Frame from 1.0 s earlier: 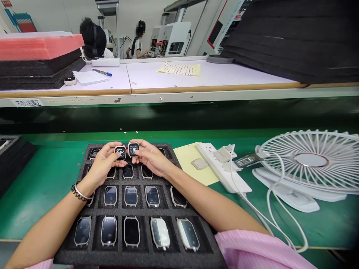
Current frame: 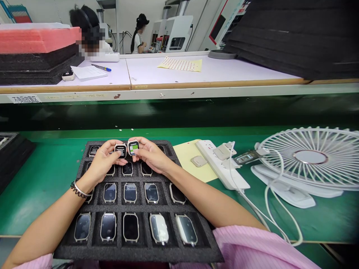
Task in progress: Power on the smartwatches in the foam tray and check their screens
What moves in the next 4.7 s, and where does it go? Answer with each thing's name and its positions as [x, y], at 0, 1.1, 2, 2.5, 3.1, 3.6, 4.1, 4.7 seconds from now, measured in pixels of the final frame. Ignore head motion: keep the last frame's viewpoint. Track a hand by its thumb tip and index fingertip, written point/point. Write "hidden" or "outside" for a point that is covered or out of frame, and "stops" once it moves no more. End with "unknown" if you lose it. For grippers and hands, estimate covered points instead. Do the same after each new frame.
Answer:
smartwatch with pale metal case: [120, 151] [122, 152] [121, 150] [154, 252] [130, 179] [119, 125] [122, 126] [124, 133]
smartwatch with pale metal case: [134, 147] [135, 148] [134, 147] [141, 162] [194, 175] [141, 127] [143, 123] [146, 128]
right hand: [132, 152]/[129, 141] [132, 152]/[131, 144] [133, 153]/[130, 142] [148, 184]/[131, 147] [222, 201]/[169, 144] [144, 123]/[136, 118] [149, 122]/[141, 111] [149, 137]/[142, 118]

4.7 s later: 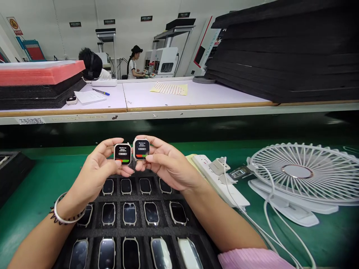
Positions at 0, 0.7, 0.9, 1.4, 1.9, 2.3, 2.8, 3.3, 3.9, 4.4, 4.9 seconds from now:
smartwatch with pale metal case: [122, 154] [124, 167] [124, 167] [124, 167] [122, 163] [124, 159] [128, 161] [128, 160] [118, 145] [114, 83] [111, 62]
smartwatch with pale metal case: [141, 149] [145, 160] [145, 160] [145, 161] [143, 158] [143, 154] [146, 155] [145, 154] [137, 144] [141, 85] [135, 62]
left hand: [126, 158]/[123, 141] [128, 172]/[126, 156] [127, 173]/[127, 158] [126, 171]/[125, 157] [130, 174]/[126, 153] [130, 166]/[125, 149] [130, 162]/[129, 152] [128, 161]/[129, 151] [121, 147]/[118, 131] [115, 93]/[113, 61] [117, 76]/[108, 36]
right hand: [145, 158]/[137, 139] [151, 170]/[138, 149] [151, 171]/[138, 149] [150, 172]/[138, 150] [146, 171]/[137, 146] [143, 164]/[137, 144] [141, 158]/[139, 147] [141, 163]/[139, 146] [143, 139]/[135, 131] [148, 69]/[135, 65] [139, 62]/[131, 46]

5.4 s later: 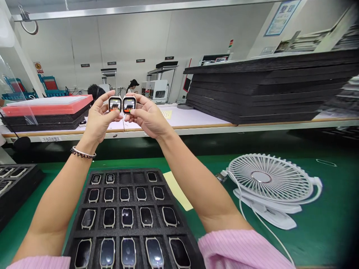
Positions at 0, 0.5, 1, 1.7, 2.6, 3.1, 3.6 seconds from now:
smartwatch with pale metal case: [115, 105] [119, 167] [118, 175] [119, 178] [115, 174] [117, 172] [126, 177]
smartwatch with pale metal case: [129, 105] [132, 166] [129, 174] [130, 177] [135, 174] [136, 167] [140, 176]
left hand: [123, 113]/[115, 93] [125, 172]/[120, 157] [123, 177]/[119, 169] [121, 179]/[119, 172] [115, 172]/[115, 168] [122, 178]/[116, 166] [126, 180]/[125, 169]
right hand: [130, 114]/[127, 97] [133, 173]/[128, 158] [129, 178]/[127, 168] [129, 181]/[127, 172] [130, 172]/[133, 170] [134, 175]/[136, 161] [139, 180]/[137, 171]

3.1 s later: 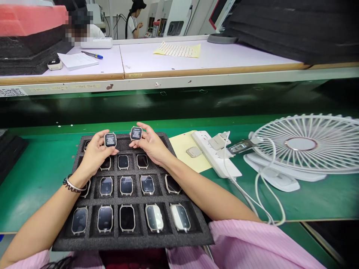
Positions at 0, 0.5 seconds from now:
smartwatch with pale metal case: [111, 140] [123, 143]
smartwatch with pale metal case: [136, 133] [140, 141]
left hand: [118, 147]/[110, 132] [123, 147]/[121, 134]
right hand: [134, 143]/[137, 125] [138, 146]/[136, 135]

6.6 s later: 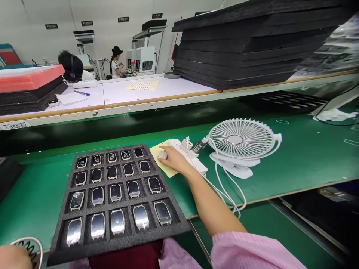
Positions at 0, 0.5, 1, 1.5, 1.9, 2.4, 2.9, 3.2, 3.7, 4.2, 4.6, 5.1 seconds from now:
smartwatch with beige back: [162, 155] [159, 146] [155, 141] [158, 143] [155, 141] [161, 140] [156, 143] [153, 142] [149, 145] [149, 147] stops
right hand: [161, 158]/[158, 147] [154, 144]/[160, 144] [153, 147]/[154, 138] [158, 139]/[157, 143] [156, 141]/[156, 142] [155, 141]/[160, 141] [153, 144]/[155, 144] [155, 143]/[153, 141] [154, 145]/[148, 141] [152, 147]/[145, 144] stops

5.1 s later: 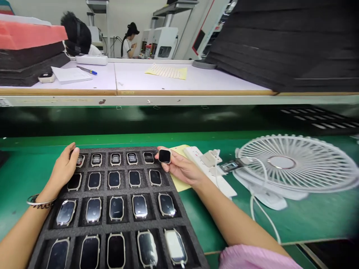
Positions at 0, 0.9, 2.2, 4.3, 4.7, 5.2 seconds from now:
smartwatch with beige back: [164, 156] [167, 153] [187, 173] hidden hidden hidden
left hand: [79, 148]/[77, 143] [82, 148]/[79, 145] [117, 219]/[130, 197] unknown

